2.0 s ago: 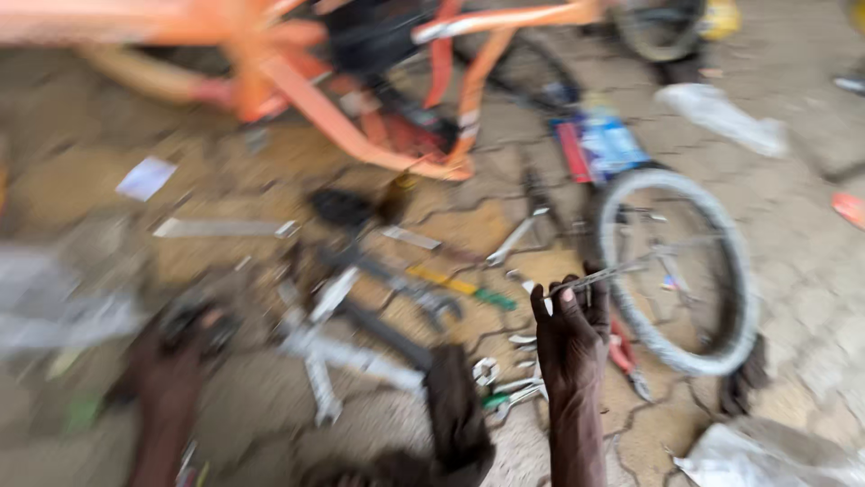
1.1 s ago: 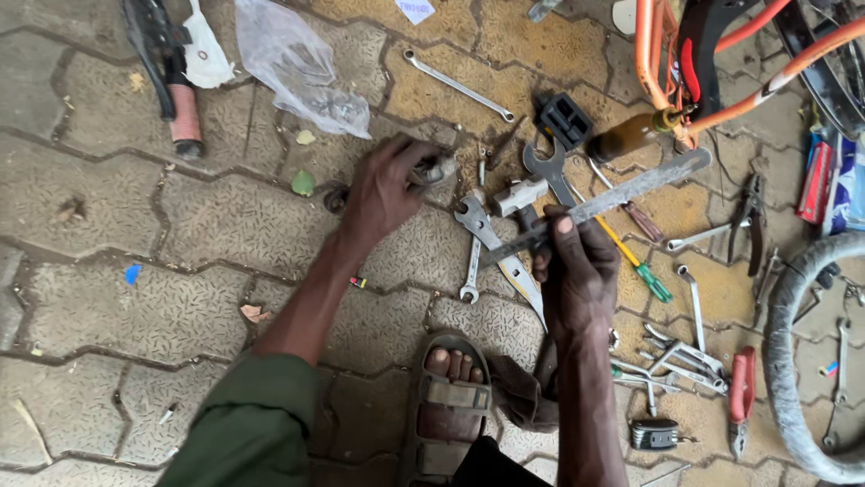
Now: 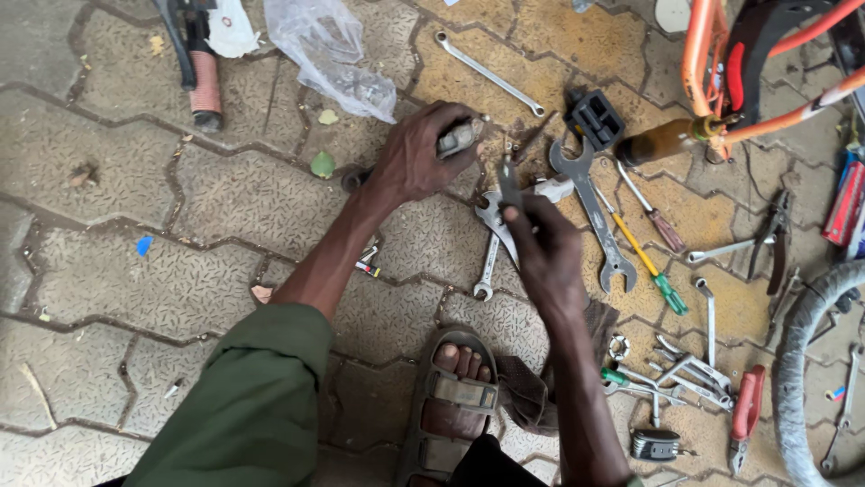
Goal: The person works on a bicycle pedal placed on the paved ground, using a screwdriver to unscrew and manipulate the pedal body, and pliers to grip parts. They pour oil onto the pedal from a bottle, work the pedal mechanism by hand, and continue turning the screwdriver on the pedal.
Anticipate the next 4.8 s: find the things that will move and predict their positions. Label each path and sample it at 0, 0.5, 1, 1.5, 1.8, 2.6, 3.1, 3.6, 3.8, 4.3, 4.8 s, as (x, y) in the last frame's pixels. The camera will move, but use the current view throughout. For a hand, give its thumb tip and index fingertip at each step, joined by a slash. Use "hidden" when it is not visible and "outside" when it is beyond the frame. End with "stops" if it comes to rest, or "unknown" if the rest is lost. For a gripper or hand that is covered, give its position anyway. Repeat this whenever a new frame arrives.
bicycle pedal with crank arm: (457, 138) (449, 131) (459, 158) (456, 155) (456, 159) (458, 163) (453, 149) (454, 156) stops
long flat steel ruler: (511, 189) (486, 272) (520, 247) (535, 231) (541, 253) (558, 236) (533, 236) (536, 237) (535, 235) (539, 247) (555, 218)
left hand: (483, 144)/(474, 116) (487, 134)/(472, 109) (493, 163)/(485, 121) (496, 169)/(477, 125) (481, 166)/(481, 122) (488, 168)/(479, 124) (475, 151)/(470, 112) (485, 157)/(474, 116) (486, 152)/(475, 109) (486, 165)/(481, 119) (497, 155)/(482, 114)
right hand: (510, 218)/(508, 211) (485, 308)/(508, 281) (516, 239)/(528, 223) (500, 200)/(499, 177) (493, 183)/(492, 175) (484, 174)/(489, 174) (485, 174)/(480, 181) (485, 164)/(485, 163) (484, 168)/(482, 167) (486, 166)/(485, 186) (484, 156)/(484, 164)

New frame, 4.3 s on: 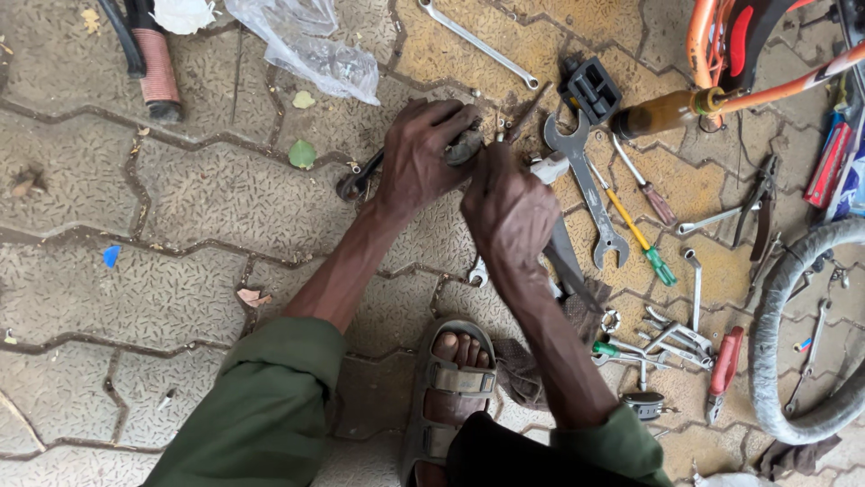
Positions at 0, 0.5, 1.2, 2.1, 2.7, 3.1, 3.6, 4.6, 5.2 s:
bicycle pedal with crank arm: (461, 149) (459, 141) (462, 147) (441, 124) (437, 117) (428, 124) (469, 202) (471, 297) (449, 296)
long flat steel ruler: (550, 237) (567, 205) (570, 236) (472, 109) (500, 258) (519, 298) (519, 298) (640, 281) (649, 272)
long yellow screwdriver with green handle: (630, 227) (630, 227) (630, 227) (630, 227) (630, 227) (630, 227) (598, 243) (612, 254) (621, 232)
left hand: (488, 148)/(484, 99) (500, 136)/(484, 92) (494, 137)/(488, 91) (478, 127)/(462, 86) (469, 112)/(458, 83) (467, 110)/(461, 95) (486, 193)/(480, 186) (487, 287)/(477, 266) (461, 277)/(442, 221)
right hand: (489, 150)/(488, 170) (487, 138)/(486, 146) (497, 158)/(497, 167) (474, 115)/(479, 140) (482, 241)/(474, 227) (626, 245)/(653, 228) (601, 287)/(611, 274) (614, 296)/(640, 272) (608, 252)/(593, 255)

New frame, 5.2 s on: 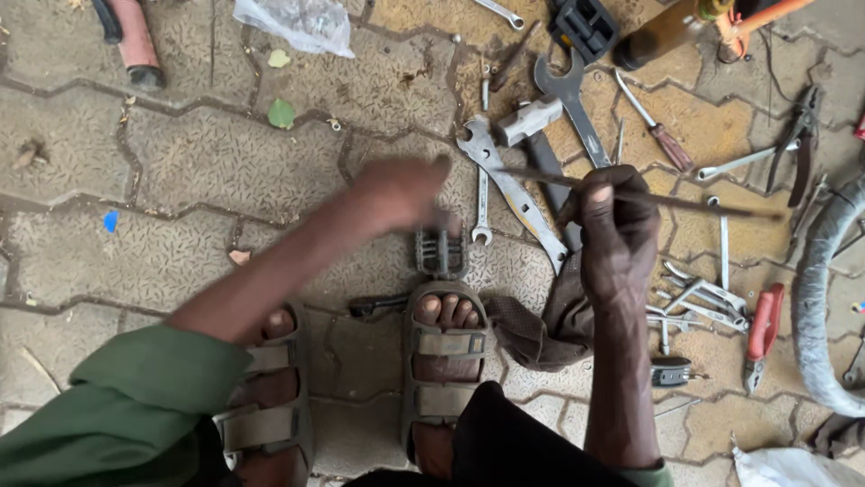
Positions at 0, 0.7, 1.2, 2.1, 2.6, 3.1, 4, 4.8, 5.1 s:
long flat steel ruler: (635, 195) (412, 61) (408, 89) stops
green-handled screwdriver with steel shaft: (630, 316) (630, 316) (630, 316) (619, 168) (496, 139) (428, 113) (427, 120) (455, 126) (455, 125)
long yellow screwdriver with green handle: (618, 169) (609, 212) stops
dark brown-handled pliers: (800, 141) (800, 141) (800, 141) (800, 141) (800, 141) (800, 141) (703, 182) (486, 66) (486, 98)
left hand: (450, 230)/(430, 175) (425, 134)/(410, 132) (436, 260)/(421, 214) (445, 187)/(419, 196) (472, 193)/(474, 183) (448, 175)/(456, 159) (437, 143)/(444, 164) (452, 164)/(460, 175) (455, 161)/(461, 178)
right hand: (594, 183)/(580, 190) (537, 202)/(538, 197) (674, 341)/(672, 323) (602, 183)/(679, 137) (485, 145)/(522, 110) (769, 123)/(780, 117) (706, 198)/(680, 182) (543, 26)/(549, 10) outside

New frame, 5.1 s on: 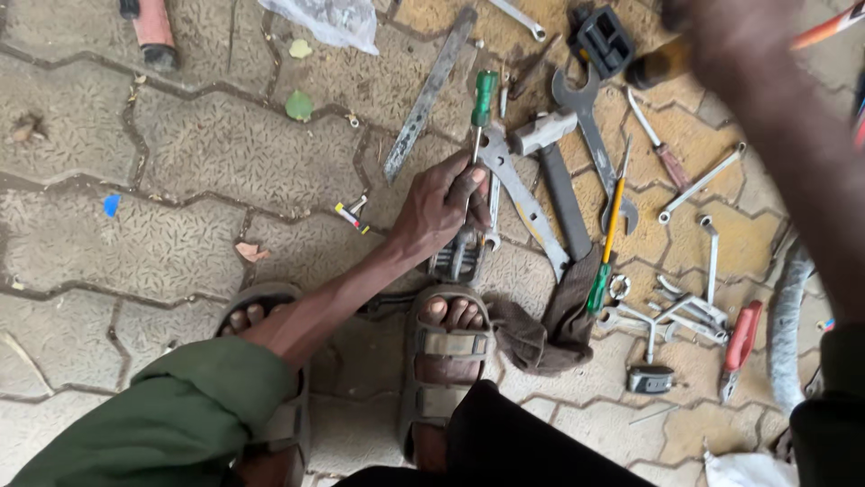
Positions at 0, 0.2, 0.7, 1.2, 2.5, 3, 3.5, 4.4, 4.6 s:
green-handled screwdriver with steel shaft: (478, 133) (473, 123) (476, 135) (486, 137) (504, 152) (517, 208) (518, 236) (529, 236) (523, 218)
dark brown-handled pliers: (508, 108) (505, 125) (603, 31) hidden (519, 150) stops
left hand: (477, 169)/(481, 185) (478, 169)/(480, 190) (479, 173)/(480, 191) (485, 176)/(485, 193) (501, 186)/(496, 210) (478, 263)/(472, 228) (478, 258)/(469, 216) (488, 282)/(481, 260) (494, 285)/(483, 255)
right hand: (663, 11)/(658, 3) (574, 139)/(565, 123) (631, 79)/(628, 35) (620, 55)/(615, 7) (516, 171)/(484, 140) (544, 204)/(528, 204) (538, 238)/(524, 240) (590, 228)/(533, 230) (583, 187)/(530, 206)

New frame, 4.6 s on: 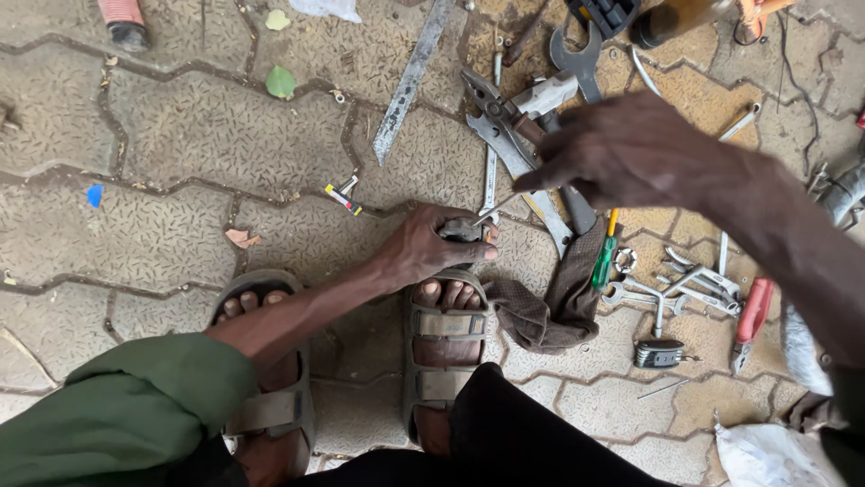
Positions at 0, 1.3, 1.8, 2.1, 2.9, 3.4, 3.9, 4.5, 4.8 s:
green-handled screwdriver with steel shaft: (519, 192) (520, 208) (510, 219) (495, 230) (527, 228) (518, 222) (489, 234) (496, 248) (496, 248)
left hand: (491, 263)/(480, 233) (498, 266)/(488, 245) (501, 256)/(487, 231) (498, 249)/(492, 224) (499, 257)/(486, 223) (499, 257)/(486, 236) (494, 243)/(483, 231) (500, 237)/(470, 208) (501, 238)/(472, 208)
right hand: (581, 156)/(525, 179) (546, 204)/(522, 209) (561, 228)/(526, 220) (534, 264)/(517, 233) (553, 248)/(533, 231) (546, 227)/(526, 219) (496, 272)/(503, 238) (494, 296)/(507, 255) (508, 304)/(508, 258)

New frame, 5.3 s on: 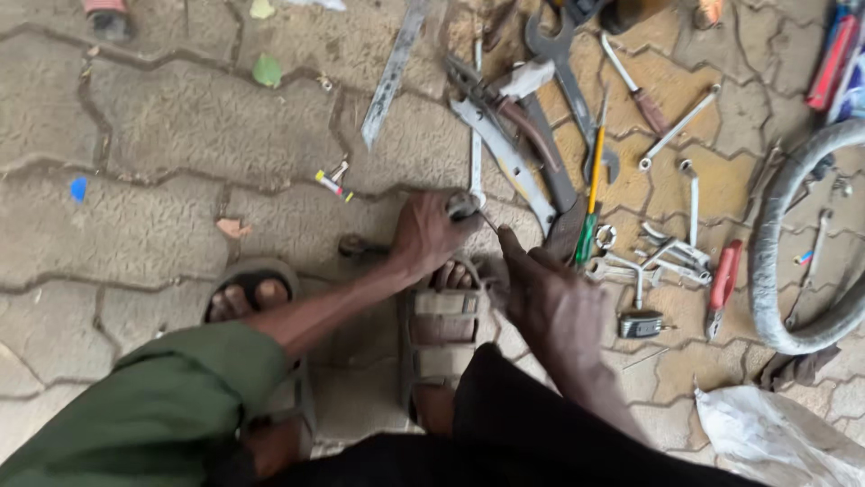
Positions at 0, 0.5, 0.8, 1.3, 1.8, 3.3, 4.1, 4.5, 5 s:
bicycle pedal with crank arm: (461, 207) (458, 201) (457, 204) (453, 201) (456, 203) (457, 205) (456, 201) (450, 197) (459, 147)
green-handled screwdriver with steel shaft: (496, 229) (499, 195) (502, 190) (491, 196) (495, 212) (488, 214) (494, 194) (470, 200) (523, 195)
left hand: (486, 216)/(468, 203) (492, 211)/(471, 196) (491, 221)/(474, 207) (486, 218)/(473, 204) (489, 218)/(466, 205) (485, 211)/(456, 200) (489, 221)/(474, 209) (474, 206)/(464, 200) (490, 155)/(481, 117)
right hand: (499, 269)/(501, 241) (547, 206)/(500, 191) (540, 212)/(511, 190) (517, 232)/(500, 200) (528, 236)/(500, 212) (501, 252)/(489, 217) (531, 209)/(500, 194) (482, 235)/(479, 200) (513, 206)/(514, 186)

